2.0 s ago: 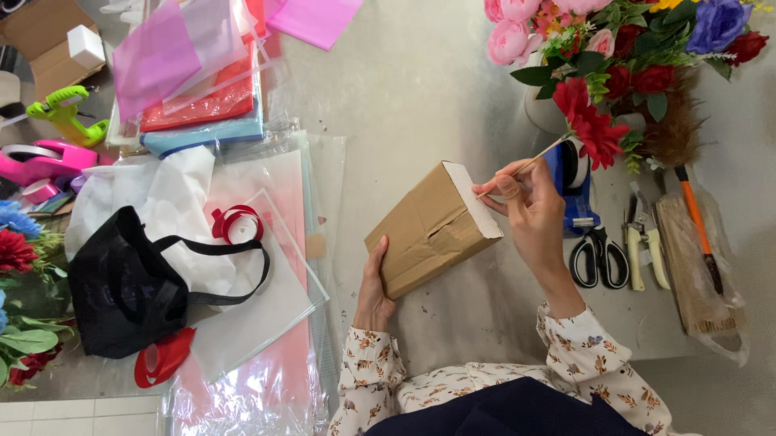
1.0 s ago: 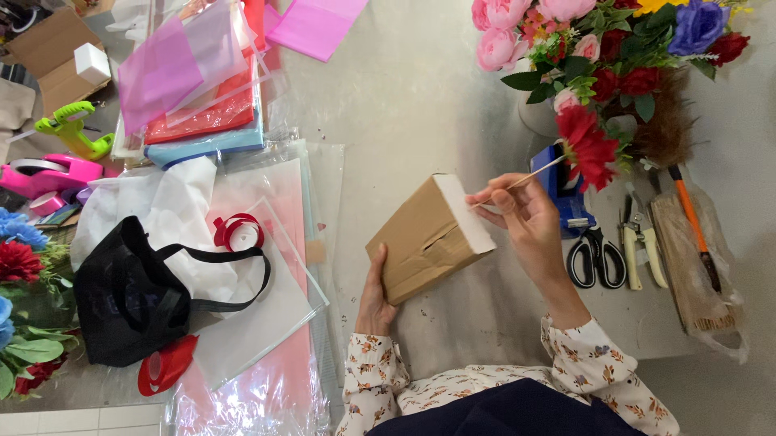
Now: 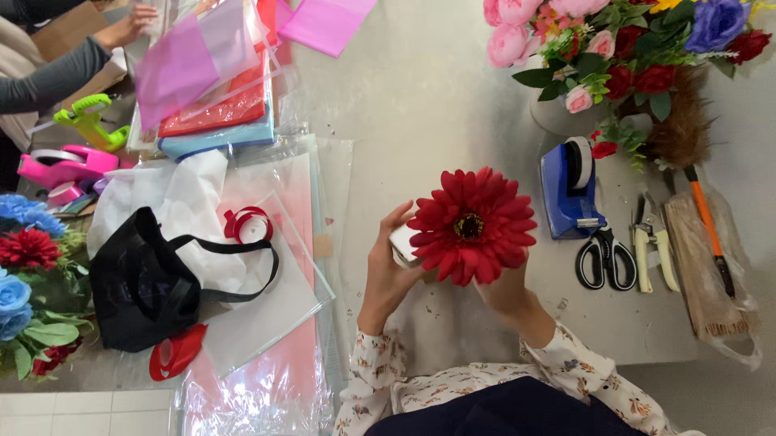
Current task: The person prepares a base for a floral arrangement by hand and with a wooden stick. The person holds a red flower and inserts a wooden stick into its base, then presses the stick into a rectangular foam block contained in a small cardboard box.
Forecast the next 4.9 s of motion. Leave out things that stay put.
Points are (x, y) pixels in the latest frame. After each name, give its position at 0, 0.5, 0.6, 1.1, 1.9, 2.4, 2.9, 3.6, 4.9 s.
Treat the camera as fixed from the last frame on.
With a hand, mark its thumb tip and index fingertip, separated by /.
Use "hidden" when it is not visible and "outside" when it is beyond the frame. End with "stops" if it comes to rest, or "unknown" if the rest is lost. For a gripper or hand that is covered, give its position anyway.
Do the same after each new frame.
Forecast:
small cardboard box with white foam block: (415, 246) (442, 241) (443, 240) (440, 238) (431, 237) (428, 236) stops
red flower on wooden stick: (472, 226) (506, 161) (509, 152) (525, 140) (464, 122) (447, 133) (421, 121) stops
left hand: (450, 265)/(408, 200) (458, 240)/(420, 207) (460, 240)/(421, 207) (454, 240)/(418, 206) (443, 229)/(407, 203) (434, 219)/(401, 197) (426, 216)/(396, 196) stops
right hand: (431, 234)/(441, 222) (470, 209)/(489, 207) (469, 206)/(478, 206) (476, 197)/(471, 201) (444, 193)/(453, 193) (443, 184)/(458, 198) (425, 182)/(430, 185) (422, 185)/(435, 187) (415, 191)/(429, 186)

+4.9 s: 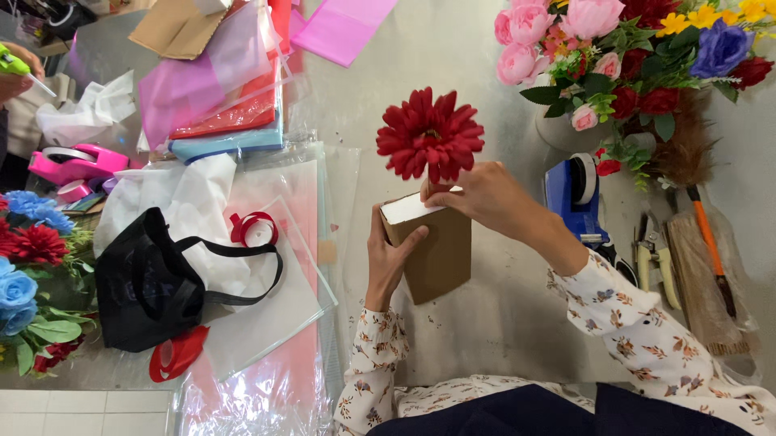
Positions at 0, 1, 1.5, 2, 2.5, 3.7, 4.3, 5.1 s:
small cardboard box with white foam block: (429, 242) (455, 233) (453, 243) (431, 217) (429, 221) (445, 237) (435, 241) (456, 241)
red flower on wooden stick: (429, 136) (588, 244) (595, 328) (494, 203) (427, 160) (418, 144) (487, 232) (458, 173)
left hand: (433, 228)/(402, 206) (465, 253)/(432, 226) (463, 267)/(443, 251) (446, 232)/(409, 200) (419, 211)/(385, 176) (441, 216)/(404, 177) (471, 247)/(443, 193) (462, 233)/(426, 196)
right hand: (424, 200)/(439, 196) (478, 239)/(475, 238) (505, 270)/(500, 269) (488, 217)/(495, 227) (452, 188)/(468, 204) (462, 223)/(469, 176) (492, 239)/(508, 223) (492, 203)/(488, 200)

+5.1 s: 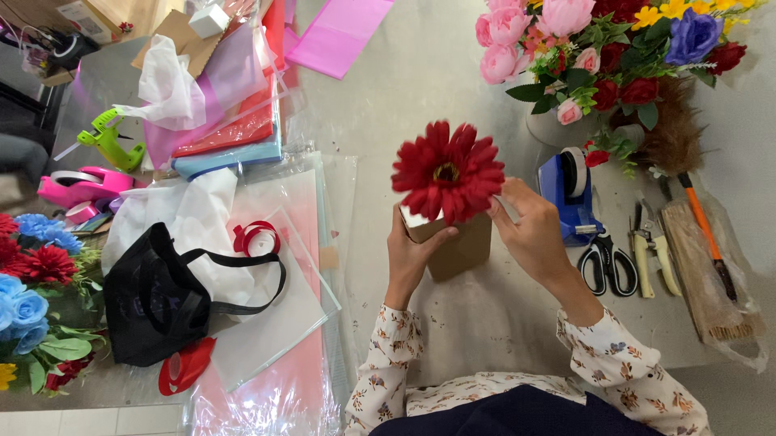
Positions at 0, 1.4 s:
red flower on wooden stick: (447, 173) (521, 207)
left hand: (456, 231)/(420, 198) (479, 254)/(437, 218)
right hand: (481, 200)/(477, 197) (496, 234)/(503, 240)

